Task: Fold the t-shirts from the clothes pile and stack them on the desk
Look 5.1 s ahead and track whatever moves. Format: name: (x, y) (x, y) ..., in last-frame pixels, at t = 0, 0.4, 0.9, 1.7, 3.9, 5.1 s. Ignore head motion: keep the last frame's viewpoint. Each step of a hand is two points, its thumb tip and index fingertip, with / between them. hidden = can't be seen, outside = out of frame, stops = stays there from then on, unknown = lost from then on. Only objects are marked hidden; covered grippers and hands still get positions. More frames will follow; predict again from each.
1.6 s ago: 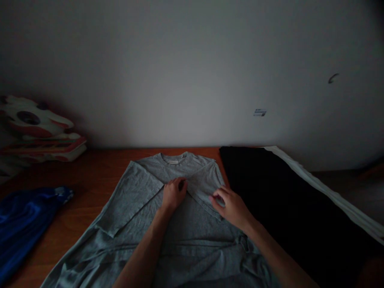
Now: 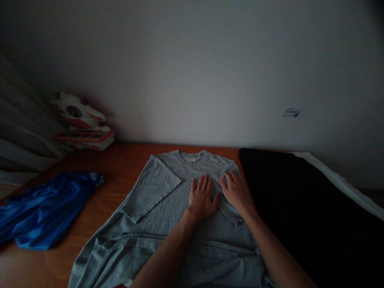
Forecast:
gray t-shirt: (180, 218) (183, 220) (188, 218) (192, 227) (194, 213) (194, 238)
left hand: (219, 195)/(212, 179) (216, 191)/(214, 179) (167, 187)/(171, 179) (132, 226)/(134, 221) (95, 241)/(96, 231) (112, 220)/(111, 215)
right hand: (221, 179)/(223, 174) (220, 183)/(223, 176) (220, 188)/(221, 179) (254, 226)/(251, 221) (285, 243)/(283, 242) (273, 218)/(272, 211)

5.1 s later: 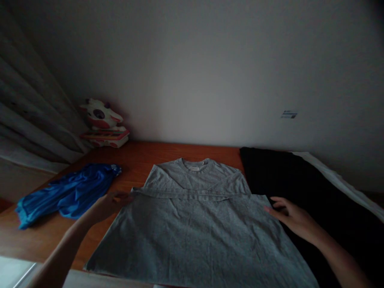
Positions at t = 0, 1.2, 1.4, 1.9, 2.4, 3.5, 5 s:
gray t-shirt: (198, 220) (198, 209) (198, 210) (199, 210) (199, 194) (200, 198) (198, 207)
left hand: (132, 201)/(129, 198) (141, 165)/(138, 164) (149, 169)/(145, 172) (145, 171)/(142, 169) (146, 147)/(145, 145) (129, 221)/(135, 214) (164, 216)/(160, 197)
right hand: (268, 208)/(269, 203) (255, 172)/(256, 171) (247, 174)/(248, 173) (252, 174)/(254, 171) (253, 158)/(249, 156) (269, 240)/(259, 225) (228, 231)/(228, 213)

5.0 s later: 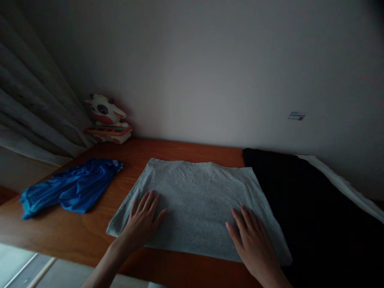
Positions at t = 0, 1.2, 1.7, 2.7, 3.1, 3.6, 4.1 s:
gray t-shirt: (199, 206) (199, 206) (193, 205) (322, 217) (285, 205) stops
left hand: (163, 212)/(161, 193) (156, 167)/(149, 164) (156, 169)/(154, 166) unknown
right hand: (227, 229)/(228, 211) (239, 179)/(243, 174) (239, 182)/(239, 182) outside (327, 239)/(327, 236) (221, 186)/(221, 188) (230, 181)/(228, 184)

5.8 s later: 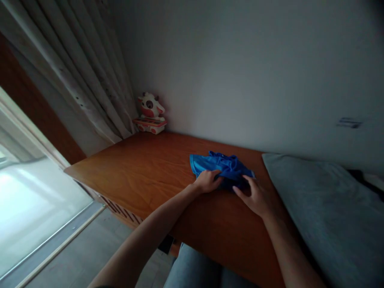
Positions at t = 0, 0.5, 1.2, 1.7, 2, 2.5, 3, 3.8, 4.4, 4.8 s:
blue marathon t-shirt: (222, 169) (227, 170) (237, 166) (233, 166) (239, 167) (233, 167) (241, 177) (232, 180) (230, 175) (232, 180)
right hand: (236, 187)/(241, 176) (242, 177)/(251, 164) (263, 178)/(260, 170) (239, 175)/(237, 179) (238, 174)/(236, 171) (228, 185)/(234, 173) (271, 170)/(256, 168) (254, 179)/(254, 179) (244, 172)/(235, 171) (230, 197)/(227, 179)

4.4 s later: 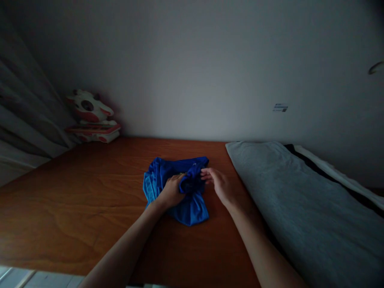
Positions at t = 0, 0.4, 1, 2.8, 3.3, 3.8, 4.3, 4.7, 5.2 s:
blue marathon t-shirt: (180, 188) (182, 199) (196, 188) (192, 204) (187, 199) (185, 198) (184, 194) (183, 184) (183, 178)
left hand: (186, 190)/(192, 181) (184, 184)/(185, 182) (196, 193)/(193, 180) (177, 172)/(177, 172) (166, 169)/(165, 163) (170, 172)/(169, 167) (172, 177)/(174, 168) (169, 171)/(172, 165) (171, 176)/(177, 176)
right hand: (208, 170)/(200, 171) (200, 198)/(195, 180) (205, 173)/(204, 169) (228, 175)/(233, 184) (229, 162)/(235, 159) (210, 178)/(215, 174) (213, 177)/(217, 172) (220, 175)/(217, 170) (210, 183)/(211, 176)

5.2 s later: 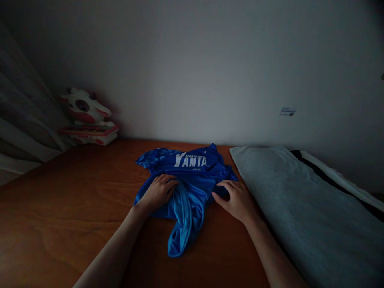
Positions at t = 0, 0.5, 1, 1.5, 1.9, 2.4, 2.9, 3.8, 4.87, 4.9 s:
blue marathon t-shirt: (186, 187) (187, 181) (190, 180) (192, 185) (191, 204) (193, 203) (194, 204) (193, 218) (192, 211) (192, 209)
left hand: (173, 186)/(179, 184) (174, 184)/(177, 182) (165, 168)/(163, 172) (159, 183)/(161, 188) (173, 183)/(170, 174) (174, 193)/(172, 177) (168, 177)/(164, 174) (167, 182)/(168, 177) (161, 148)/(161, 142) (161, 148)/(161, 142)
right hand: (216, 194)/(217, 185) (222, 185)/(220, 186) (204, 210)/(208, 191) (244, 174)/(241, 192) (218, 177)/(221, 175) (245, 159)/(241, 160) (235, 167)/(241, 172) (220, 176)/(220, 176) (234, 165)/(229, 163) (232, 160)/(227, 156)

